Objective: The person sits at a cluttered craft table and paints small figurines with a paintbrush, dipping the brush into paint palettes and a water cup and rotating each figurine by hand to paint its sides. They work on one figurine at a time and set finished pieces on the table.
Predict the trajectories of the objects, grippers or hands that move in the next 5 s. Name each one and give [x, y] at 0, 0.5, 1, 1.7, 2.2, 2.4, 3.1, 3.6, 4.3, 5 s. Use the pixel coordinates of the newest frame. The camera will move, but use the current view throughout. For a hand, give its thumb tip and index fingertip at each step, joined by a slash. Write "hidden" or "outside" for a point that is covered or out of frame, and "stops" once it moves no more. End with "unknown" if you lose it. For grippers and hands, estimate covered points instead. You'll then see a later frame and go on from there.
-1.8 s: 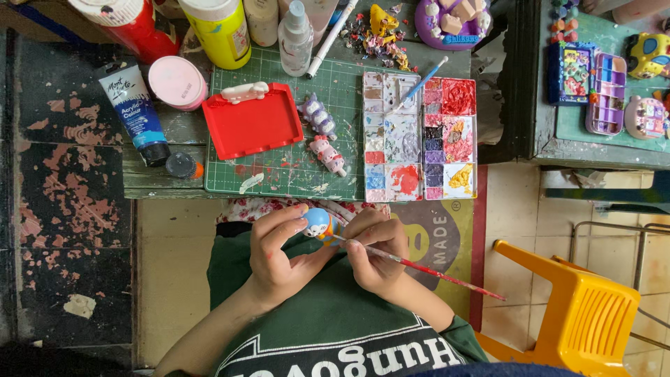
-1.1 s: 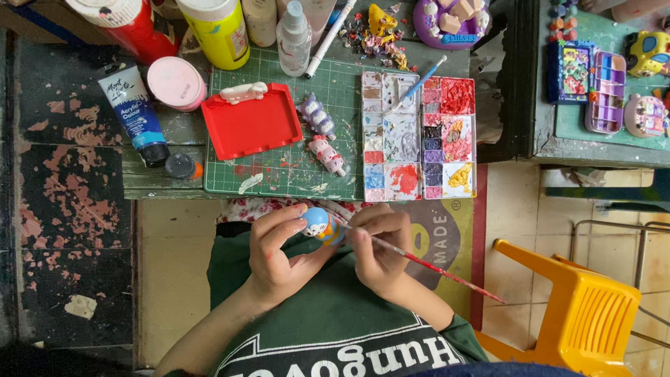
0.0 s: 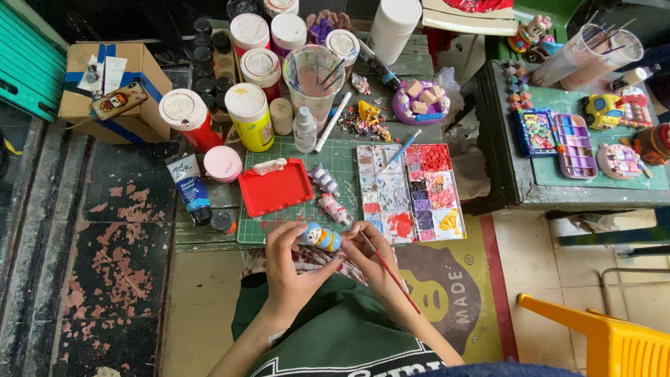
blue cat figurine with orange stripes: [321, 239] [325, 258] [324, 264] [325, 269] [327, 276] stops
red-handled paintbrush: [389, 270] [397, 264] [396, 268] [416, 278] [415, 279] [414, 283] [418, 287] stops
left hand: [336, 255]/[302, 227] [334, 272]/[307, 246] [341, 274]/[304, 264] [352, 282]/[301, 264] [355, 290]/[306, 274] stops
right hand: [346, 245]/[351, 235] [349, 254]/[350, 247] [346, 267]/[348, 256] [388, 265]/[389, 258] [377, 278]/[381, 273] stops

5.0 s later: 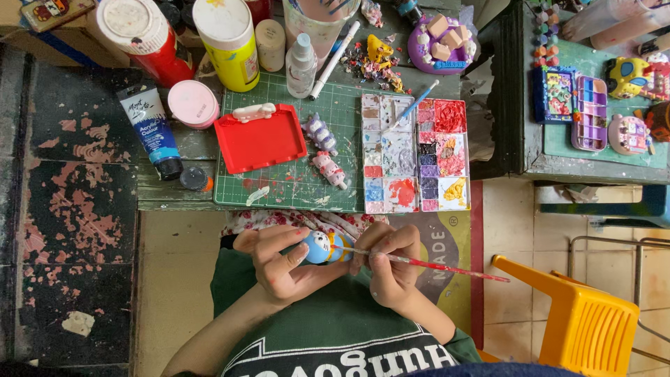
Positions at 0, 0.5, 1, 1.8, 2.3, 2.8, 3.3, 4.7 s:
red-handled paintbrush: [423, 264] [422, 265] [422, 268] [419, 272] [418, 273] [418, 275] [420, 272] [416, 278]
right hand: [378, 252]/[384, 248] [377, 254]/[383, 249] [375, 259]/[381, 253] [371, 263]/[378, 255] [369, 264]/[377, 257] [364, 267]/[373, 260] [370, 262]/[379, 256] [360, 268]/[369, 261]

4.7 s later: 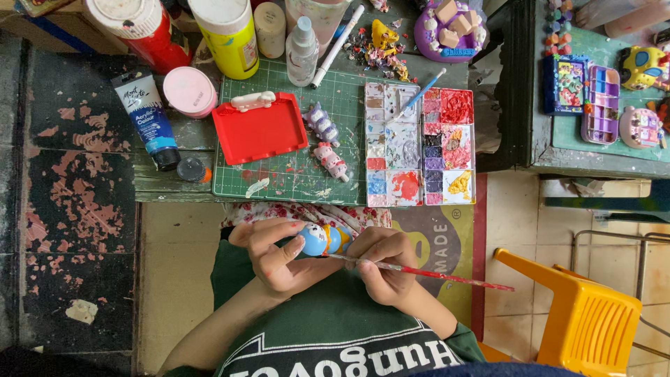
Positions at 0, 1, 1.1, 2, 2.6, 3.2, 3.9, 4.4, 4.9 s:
blue cat figurine with orange stripes: [322, 240] [324, 239] [325, 239] [326, 241] [327, 242] [327, 242] [325, 242] [325, 241] [312, 228]
red-handled paintbrush: [421, 272] [424, 269] [424, 270] [425, 268] [425, 270] [424, 270] [424, 274] [422, 274] [523, 198]
left hand: [348, 260]/[300, 243] [355, 254]/[299, 243] [353, 254]/[300, 243] [353, 256]/[300, 244] [352, 255]/[301, 246] [353, 255]/[302, 244] [354, 259]/[300, 246] [351, 261]/[298, 246] [339, 246]/[279, 221]
right hand: [363, 261]/[372, 254] [376, 256]/[384, 249] [376, 257]/[384, 249] [378, 255]/[386, 248] [377, 254]/[385, 247] [377, 256]/[385, 249] [372, 262]/[382, 253] [370, 262]/[380, 255] [485, 163]/[495, 166]

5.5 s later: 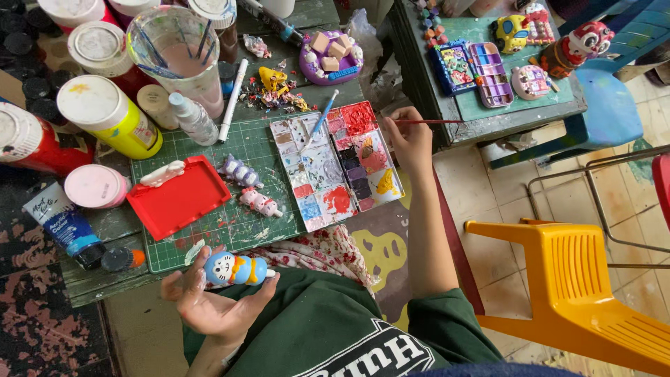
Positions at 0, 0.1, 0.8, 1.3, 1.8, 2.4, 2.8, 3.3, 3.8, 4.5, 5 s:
blue cat figurine with orange stripes: [236, 270] [236, 269] [239, 267] [231, 268] [242, 265] stops
red-handled paintbrush: [419, 121] [412, 116] [409, 86] [191, 7] [433, 45] [390, 109] [403, 93] [402, 89] [408, 75] [405, 74] [401, 69]
left hand: [273, 273]/[195, 267] [273, 275]/[195, 268] [277, 274]/[202, 266] [270, 272]/[194, 275] [277, 269]/[205, 270] [283, 271]/[215, 268] [282, 272]/[215, 268] [282, 273]/[214, 269] stops
right hand: [387, 120]/[393, 120] [382, 113]/[386, 114] [373, 84]/[382, 86] [179, 37]/[199, 35] [396, 38]/[400, 44] [374, 112]/[380, 108] [382, 95]/[387, 98] [382, 92]/[388, 90] [384, 84]/[391, 79] [380, 83]/[387, 81] [378, 77]/[386, 75]

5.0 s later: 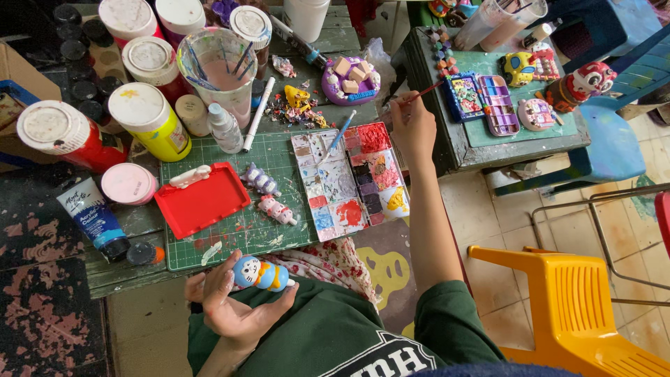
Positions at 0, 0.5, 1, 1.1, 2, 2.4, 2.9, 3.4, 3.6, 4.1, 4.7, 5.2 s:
blue cat figurine with orange stripes: [261, 273] [261, 272] [269, 260] [265, 261] [268, 269] stops
red-handled paintbrush: [415, 96] [390, 161] [360, 229] [355, 235] [380, 278] [388, 264] [382, 257] [378, 286] [379, 285] [380, 287] [382, 286] [380, 291]
left hand: [293, 285]/[227, 274] [295, 281]/[229, 274] [301, 262]/[236, 266] [298, 265]/[232, 268] [298, 277]/[242, 278] [298, 276]/[244, 282] [299, 274]/[240, 278] [302, 280]/[240, 282] [302, 280]/[239, 283] [304, 282]/[242, 283] stops
right hand: [392, 103]/[401, 102] [392, 156]/[384, 165] [364, 226]/[344, 229] [355, 234]/[342, 239] [318, 275]/[327, 266] [331, 265]/[342, 257] [341, 258]/[350, 252] [316, 279]/[331, 272] [314, 276]/[328, 271] [315, 277]/[329, 272] [316, 277]/[330, 271] [313, 283]/[326, 275]

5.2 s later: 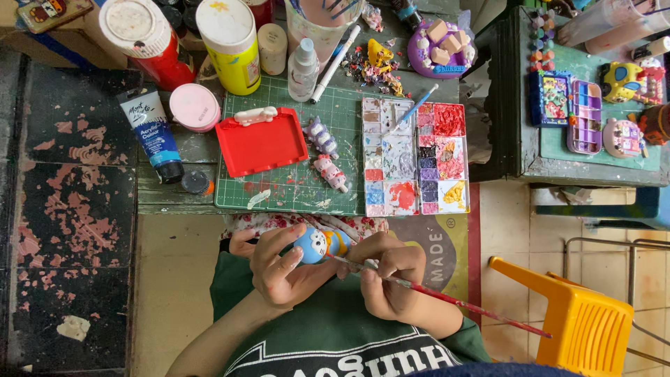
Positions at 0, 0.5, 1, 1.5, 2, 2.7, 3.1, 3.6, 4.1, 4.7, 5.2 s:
red-handled paintbrush: [440, 296] [438, 304] [438, 308] [435, 315] [437, 277] [444, 290] [438, 305] [435, 298] stops
right hand: [366, 267]/[384, 263] [363, 271]/[381, 268] [361, 273]/[382, 271] [354, 274]/[375, 278] [381, 260]/[393, 255] [370, 267]/[389, 260] stops

